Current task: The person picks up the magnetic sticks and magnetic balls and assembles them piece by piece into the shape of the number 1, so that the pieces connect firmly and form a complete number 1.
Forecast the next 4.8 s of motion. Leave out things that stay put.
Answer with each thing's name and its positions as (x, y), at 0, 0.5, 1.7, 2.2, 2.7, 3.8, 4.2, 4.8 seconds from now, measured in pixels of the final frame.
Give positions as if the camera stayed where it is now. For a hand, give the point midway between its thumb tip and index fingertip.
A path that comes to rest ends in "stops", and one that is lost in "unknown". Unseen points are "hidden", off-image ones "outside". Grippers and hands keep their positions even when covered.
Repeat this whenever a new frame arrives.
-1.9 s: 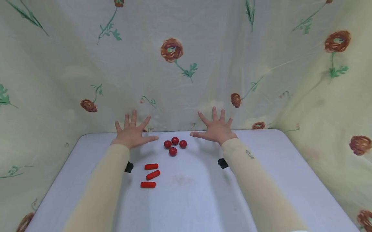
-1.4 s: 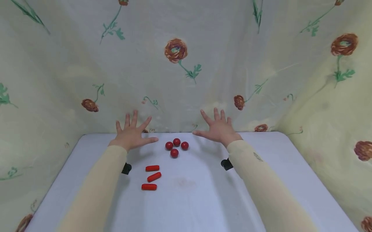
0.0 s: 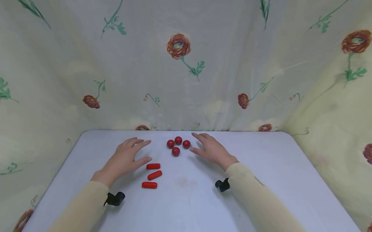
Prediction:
red magnetic ball: (187, 144) (187, 144) (189, 148) (192, 156) (191, 161) stops
red magnetic stick: (149, 185) (149, 185) (149, 185) (149, 185) (149, 185) (149, 186) (163, 183) (176, 178)
left hand: (156, 149) (155, 165) (158, 182) (158, 182) (157, 182) (158, 182) (170, 179) (183, 174)
right hand: (195, 140) (191, 143) (191, 147) (193, 154) (194, 158) stops

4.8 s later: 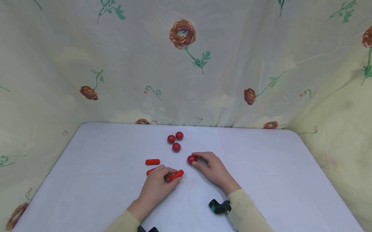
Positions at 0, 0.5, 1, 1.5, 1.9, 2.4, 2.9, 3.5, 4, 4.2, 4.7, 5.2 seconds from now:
red magnetic stick: (177, 175) (181, 170) (183, 168) (185, 167) stops
left hand: (183, 172) (188, 168) (190, 165) (190, 165) (190, 166) (191, 166) (191, 166) (190, 164) (178, 154) (176, 150) (181, 146) (182, 149)

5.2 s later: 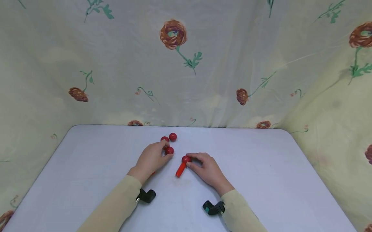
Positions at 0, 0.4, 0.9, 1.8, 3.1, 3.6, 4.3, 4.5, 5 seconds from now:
red magnetic ball: (169, 151) (167, 152) (161, 160) (168, 176) (170, 182) (172, 183) (173, 181) stops
left hand: (176, 150) (174, 150) (168, 157) (174, 171) (176, 177) stops

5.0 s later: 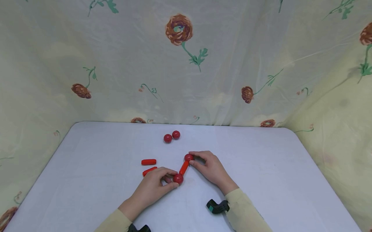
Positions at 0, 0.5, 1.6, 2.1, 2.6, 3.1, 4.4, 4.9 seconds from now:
red magnetic stick: (184, 168) (184, 168) (184, 168) (185, 167) (186, 164) (187, 164) (189, 161) (189, 161)
red magnetic ball: (178, 179) (178, 179) (180, 179) (180, 178) (182, 176) (183, 175) stops
left hand: (183, 175) (183, 175) (184, 175) (184, 175) (183, 174) (177, 174) (157, 168) (158, 170)

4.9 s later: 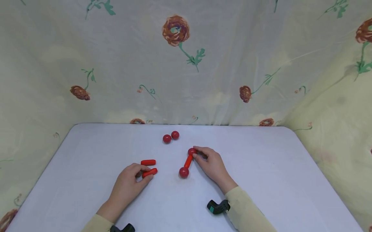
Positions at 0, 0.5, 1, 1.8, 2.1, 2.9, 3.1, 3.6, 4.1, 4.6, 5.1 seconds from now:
red magnetic stick: (150, 173) (150, 173) (150, 173) (154, 176) (155, 177) (164, 180) (165, 181) (167, 182) (172, 183) stops
left hand: (157, 170) (158, 170) (157, 170) (163, 172) (164, 173) (172, 176) (173, 177) (175, 177) (179, 178) stops

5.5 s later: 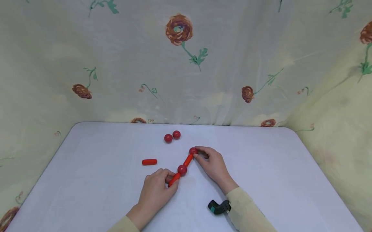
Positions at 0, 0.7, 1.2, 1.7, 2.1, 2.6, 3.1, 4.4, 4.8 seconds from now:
left hand: (182, 175) (181, 175) (181, 175) (182, 174) (182, 174) (182, 174) (178, 168) (171, 137) (174, 136)
right hand: (198, 149) (199, 151) (192, 160) (188, 167) stops

